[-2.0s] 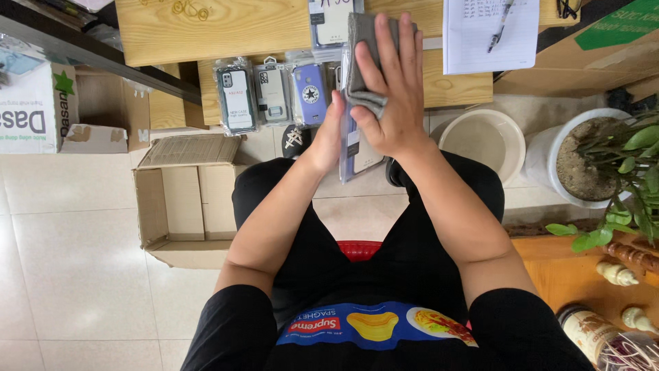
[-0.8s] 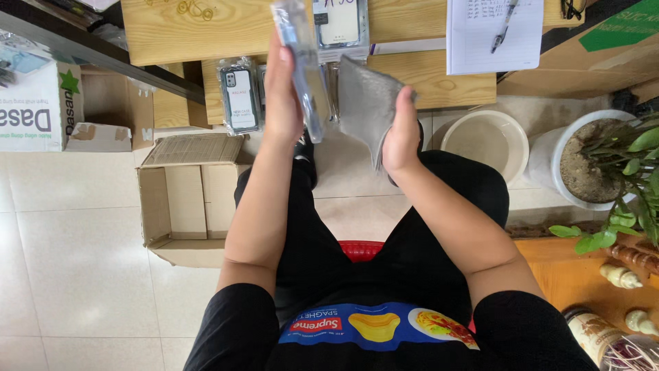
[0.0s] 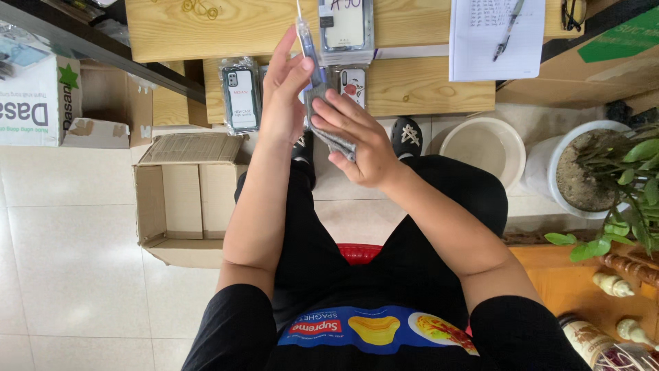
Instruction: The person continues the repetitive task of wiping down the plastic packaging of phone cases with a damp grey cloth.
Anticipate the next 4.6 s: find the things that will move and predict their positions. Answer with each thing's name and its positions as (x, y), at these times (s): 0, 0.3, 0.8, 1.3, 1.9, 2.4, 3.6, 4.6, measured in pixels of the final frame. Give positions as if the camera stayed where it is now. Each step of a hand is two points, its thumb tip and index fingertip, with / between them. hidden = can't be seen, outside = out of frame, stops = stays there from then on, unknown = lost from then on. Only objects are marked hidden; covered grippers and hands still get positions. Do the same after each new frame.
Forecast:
phone case in clear and white IRIS package: (317, 77) (288, 73) (349, 89) (295, 72) (328, 83) (322, 73) (352, 132) (317, 84)
grey cloth: (327, 118) (334, 147) (371, 81) (315, 122) (393, 89) (330, 109) (361, 74) (381, 97)
left hand: (312, 66)/(299, 33) (262, 45)/(266, 30) (367, 98)/(333, 49) (271, 44)/(272, 28) (344, 74)/(304, 40) (312, 76)/(331, 53) (341, 91)/(376, 80) (306, 61)/(291, 30)
right hand: (331, 159)/(314, 124) (346, 167)/(320, 147) (378, 116)/(364, 70) (322, 158)/(308, 129) (419, 95)/(386, 60) (333, 158)/(321, 115) (357, 126)/(351, 69) (415, 99)/(385, 83)

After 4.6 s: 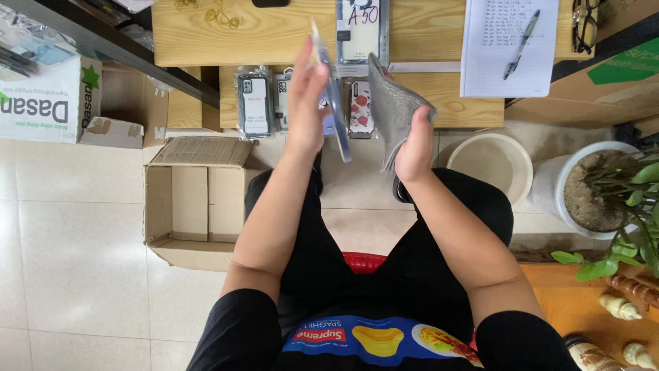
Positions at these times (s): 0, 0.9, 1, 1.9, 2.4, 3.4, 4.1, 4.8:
phone case in clear and white IRIS package: (333, 95) (316, 91) (299, 91) (314, 98) (321, 106) (324, 101) (265, 85) (313, 98)
grey cloth: (393, 109) (329, 131) (330, 142) (387, 123) (393, 118) (393, 109) (346, 163) (346, 122)
left hand: (325, 72)/(310, 43) (303, 61)/(307, 68) (266, 59)/(289, 58) (268, 129)/(273, 65) (277, 148)/(283, 71) (280, 144)/(288, 66) (210, 111)/(227, 59) (259, 99)/(304, 77)
right hand: (427, 113)/(398, 96) (330, 175)/(316, 144) (329, 182)/(315, 155) (407, 122)/(379, 102) (416, 113)/(389, 81) (420, 106)/(391, 82) (378, 157)/(349, 145) (347, 164)/(347, 119)

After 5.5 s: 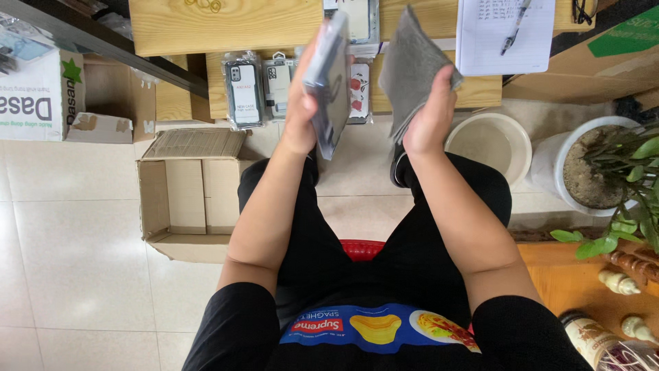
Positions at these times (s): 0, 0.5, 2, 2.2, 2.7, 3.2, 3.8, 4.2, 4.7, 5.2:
phone case in clear and white IRIS package: (328, 82) (374, 106) (318, 67) (336, 71) (324, 72) (314, 65) (372, 99) (375, 116) (369, 111) (371, 120)
grey cloth: (410, 72) (422, 83) (388, 107) (400, 80) (382, 83) (381, 116) (422, 88) (419, 89) stops
left hand: (312, 104)/(326, 34) (396, 146)/(385, 75) (342, 85)/(307, 32) (372, 86)/(328, 44) (374, 95)/(339, 52) (358, 71)/(301, 34) (402, 133)/(375, 62) (393, 157)/(388, 88) (387, 151)/(382, 77) (381, 168)/(385, 91)
right hand: (451, 76)/(439, 68) (442, 107)/(407, 56) (402, 113)/(371, 89) (410, 94)/(393, 59) (379, 99)/(381, 61) (402, 116)/(403, 144) (442, 97)/(408, 51) (445, 99)/(411, 52) (453, 89)/(418, 49) (447, 84)/(410, 54)

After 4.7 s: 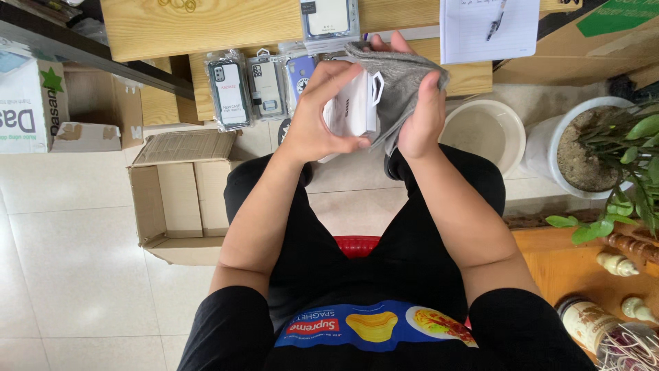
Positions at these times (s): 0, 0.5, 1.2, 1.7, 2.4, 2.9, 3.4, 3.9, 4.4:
phone case in clear and white IRIS package: (350, 107) (352, 117) (340, 91) (301, 77) (300, 78) (299, 78) (295, 69) (306, 81) (285, 63)
grey cloth: (399, 85) (396, 85) (391, 78) (382, 92) (345, 78) (344, 77) (386, 90) (347, 70) (363, 108)
left hand: (371, 148)/(361, 71) (365, 165)/(365, 85) (369, 115)/(352, 58) (342, 97)/(299, 33) (336, 91)/(287, 31) (335, 85)/(288, 35) (342, 77)/(278, 30) (357, 108)/(309, 42) (332, 79)/(248, 29)
right hand: (432, 80)/(396, 41) (427, 75)/(389, 45) (416, 73)/(373, 38) (420, 73)/(381, 60) (345, 115)/(334, 78) (347, 113)/(334, 79) (435, 72)/(422, 70) (346, 111)/(336, 70) (380, 108)/(347, 84)

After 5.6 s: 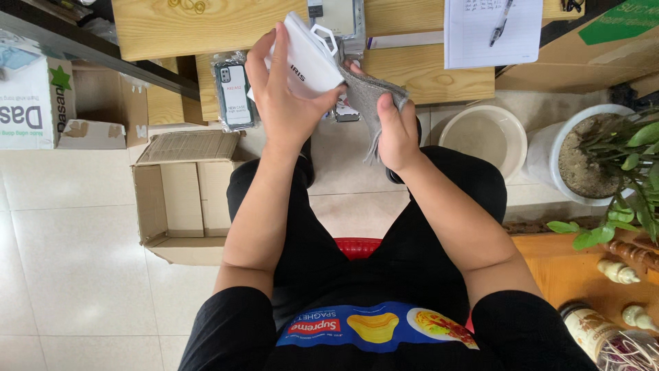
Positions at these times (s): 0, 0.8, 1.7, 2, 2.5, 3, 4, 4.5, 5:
phone case in clear and white IRIS package: (301, 68) (362, 104) (332, 128) (296, 88) (314, 91) (336, 132) (297, 84) (351, 130) (305, 84)
grey cloth: (369, 103) (406, 76) (345, 85) (310, 126) (387, 84) (349, 77) (381, 89) (356, 64) (312, 114)
left hand: (347, 85)/(276, 31) (348, 111)/(354, 55) (307, 81)/(335, 47) (239, 56)/(310, 40) (278, 63)/(290, 22) (327, 91)/(345, 62) (255, 57)/(260, 12) (341, 91)/(352, 54) (254, 56)/(275, 20)
right hand: (382, 99)/(353, 74) (436, 69)/(407, 34) (329, 143)/(322, 87) (305, 178)/(280, 143) (419, 79)/(389, 50) (337, 136)/(332, 78) (421, 87)/(383, 58) (354, 97)/(355, 45) (308, 162)/(282, 129)

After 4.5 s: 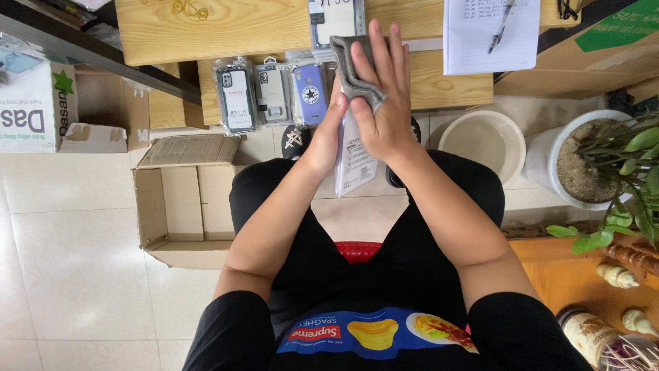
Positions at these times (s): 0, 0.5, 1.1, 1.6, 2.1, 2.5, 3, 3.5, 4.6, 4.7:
phone case in clear and white IRIS package: (353, 134) (308, 89) (294, 81) (298, 86) (253, 70) (290, 80) (285, 81) (244, 69) (303, 109) (301, 105)
grey cloth: (358, 70) (315, 119) (378, 99) (338, 95) (369, 113) (322, 118) (323, 116) (352, 117) (360, 115) (365, 106)
left hand: (344, 96)/(354, 60) (258, 61)/(279, 26) (244, 51)/(306, 38) (244, 66)/(308, 35) (192, 66)/(240, 34) (234, 65)/(281, 41) (233, 67)/(284, 45) (187, 92)/(210, 44) (275, 161)/(250, 88) (268, 154)/(270, 66)
right hand: (357, 102)/(358, 52) (311, 166)/(285, 133) (431, 88)/(380, 71) (354, 122)/(334, 87) (419, 106)/(386, 90) (319, 154)/(310, 118) (321, 128)/(315, 113) (367, 111)/(351, 100) (367, 111)/(356, 89) (376, 103)/(362, 88)

